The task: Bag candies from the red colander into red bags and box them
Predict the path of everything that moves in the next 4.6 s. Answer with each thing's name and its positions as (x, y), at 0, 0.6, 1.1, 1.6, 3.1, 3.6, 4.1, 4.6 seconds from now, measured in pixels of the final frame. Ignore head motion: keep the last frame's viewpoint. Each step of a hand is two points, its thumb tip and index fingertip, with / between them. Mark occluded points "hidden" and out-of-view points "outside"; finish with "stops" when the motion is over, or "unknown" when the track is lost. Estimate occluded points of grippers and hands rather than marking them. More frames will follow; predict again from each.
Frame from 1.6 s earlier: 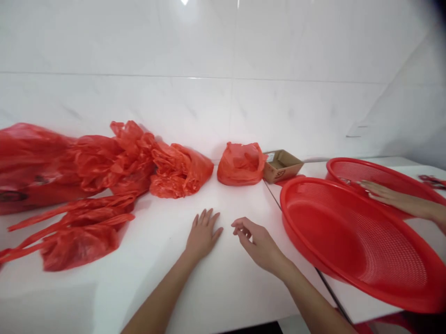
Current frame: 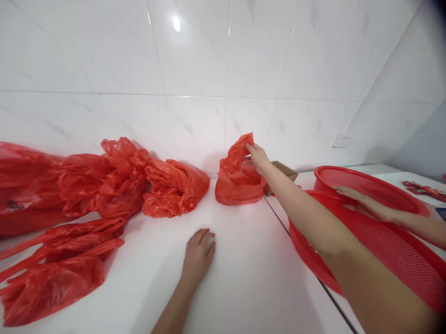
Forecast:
red plastic bag: (241, 150) (230, 272) (228, 293) (233, 282) (236, 280) (255, 315) (273, 325) outside
red and white patterned candy: hidden (317, 249) (317, 249) (317, 249) (317, 249) (317, 243) (319, 224) (256, 299)
dark red candy packet: hidden (330, 247) (330, 247) (330, 247) (330, 247) (333, 242) (336, 235) (266, 298)
left hand: (212, 242)/(214, 235) (194, 271)/(195, 278) (197, 291)/(200, 308) (190, 293)/(195, 294) (194, 284)/(202, 279) outside/(199, 330) outside/(216, 302) outside/(223, 298)
right hand: (248, 145)/(243, 148) (272, 251)/(268, 254) (224, 322)/(222, 288) (257, 268)/(240, 264) (278, 310)/(249, 270) (315, 245)/(308, 233) (321, 227)/(314, 223) (257, 310)/(242, 301)

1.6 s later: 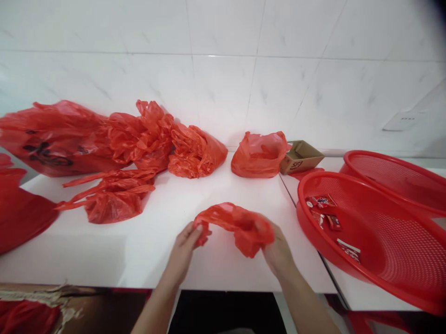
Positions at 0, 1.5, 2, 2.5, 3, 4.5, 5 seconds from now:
red plastic bag: (236, 225) (238, 228) (249, 251) (263, 260) (253, 295) (250, 272) (249, 271)
red and white patterned candy: (320, 220) (320, 220) (322, 217) (330, 197) (252, 242) (236, 248) (236, 248)
dark red candy packet: (334, 222) (334, 222) (338, 216) (344, 209) (261, 242) (245, 272) (245, 272)
red candy with round white label: (310, 203) (310, 203) (310, 203) (310, 203) (310, 203) (314, 199) (326, 194)
red square candy packet: (324, 200) (324, 200) (324, 200) (324, 200) (324, 200) (323, 197) (334, 200)
left hand: (201, 226)/(204, 229) (204, 225)/(211, 224) (211, 269)/(206, 249) (223, 263)/(220, 237) (220, 261)/(226, 233) (211, 241)/(205, 222) (209, 243)/(203, 225)
right hand: (257, 218)/(244, 214) (270, 253)/(251, 224) (320, 218)/(316, 208) (330, 200)/(324, 196) (252, 246)/(241, 240) (310, 202)/(313, 191) (319, 188)/(316, 192)

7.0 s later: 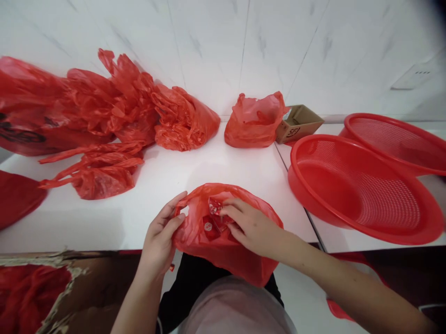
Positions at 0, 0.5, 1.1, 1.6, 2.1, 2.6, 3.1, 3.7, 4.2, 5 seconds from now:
red plastic bag: (227, 232) (214, 230) (216, 228) (220, 231) (226, 230) (226, 230) (226, 230) (224, 224) (210, 190) (154, 196)
red candy with round white label: (210, 227) (210, 223) (211, 219) (222, 211) (215, 219) (211, 225) (186, 214) (212, 231) hidden hidden
dark red candy with white stripes: (217, 208) (207, 204) (210, 200) (210, 200) (210, 200) (210, 200) (210, 200) (210, 200) hidden hidden
left hand: (186, 211)/(184, 193) (180, 211)/(178, 194) (181, 212)/(178, 194) (187, 212)/(188, 202) (201, 218)/(204, 211) (209, 215)/(211, 223) (197, 210)/(195, 197) (176, 210)/(176, 220) (124, 113)/(130, 123) (100, 125)/(112, 137)
right hand: (230, 225)/(217, 223) (210, 227)/(207, 226) (214, 220)/(208, 211) (231, 211)/(231, 200) (223, 217)/(225, 209) (215, 223)/(213, 214) (230, 218)/(224, 204) (278, 239)/(266, 244) (308, 122)/(284, 125) (293, 117)/(276, 119)

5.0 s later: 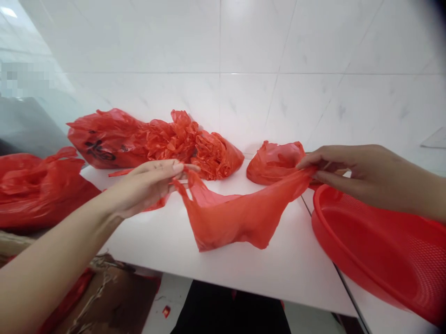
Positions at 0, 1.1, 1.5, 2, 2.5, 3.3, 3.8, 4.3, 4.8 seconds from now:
red plastic bag: (233, 215) (234, 228) (241, 237) (241, 225) (236, 221) (241, 220) (238, 216) (230, 218) (232, 216)
left hand: (185, 164)/(188, 171) (236, 215)/(241, 218) (220, 200)/(237, 195) (211, 206)/(212, 218) (221, 201)/(223, 205) (225, 201)/(226, 202) (220, 201)/(221, 201) (220, 201)/(222, 204) (216, 197)/(219, 202)
right hand: (315, 172)/(301, 171) (248, 195)/(240, 192) (239, 200)/(232, 193) (273, 198)/(274, 209) (243, 211)/(246, 211) (260, 207)/(262, 208) (258, 209)/(258, 207) (242, 204)/(254, 191) (251, 199)/(248, 203)

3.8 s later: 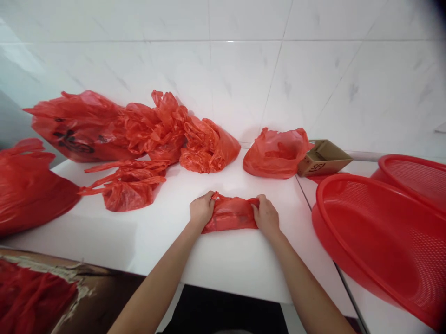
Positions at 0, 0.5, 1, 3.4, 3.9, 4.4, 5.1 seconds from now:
red plastic bag: (231, 213) (224, 216) (226, 214) hidden (114, 209) stops
open red bag of spare bags: (276, 154) (276, 154) (276, 154) (276, 154) (276, 154) (274, 155) (283, 165)
right hand: (254, 205)/(254, 202) (236, 201)/(250, 185) (246, 195)/(242, 199) (259, 191)/(261, 195) (259, 189)/(258, 195) (258, 187)/(256, 195) (257, 190)/(263, 180)

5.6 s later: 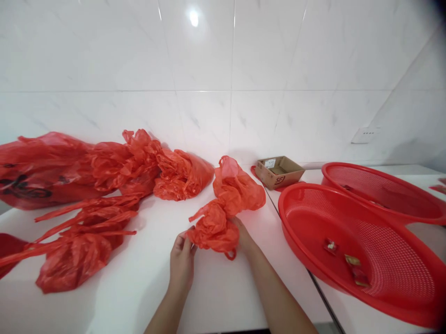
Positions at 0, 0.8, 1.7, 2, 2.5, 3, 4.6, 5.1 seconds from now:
red plastic bag: (215, 228) (198, 268) (195, 258) (204, 265) (232, 264) (209, 288) (216, 263) (217, 266)
left hand: (192, 232)/(192, 234) (186, 244)/(183, 242) (175, 241)/(174, 242) (187, 246)/(180, 239) (192, 272)/(193, 250) (149, 266)/(148, 265) (169, 261)/(171, 248) (173, 266)/(174, 255)

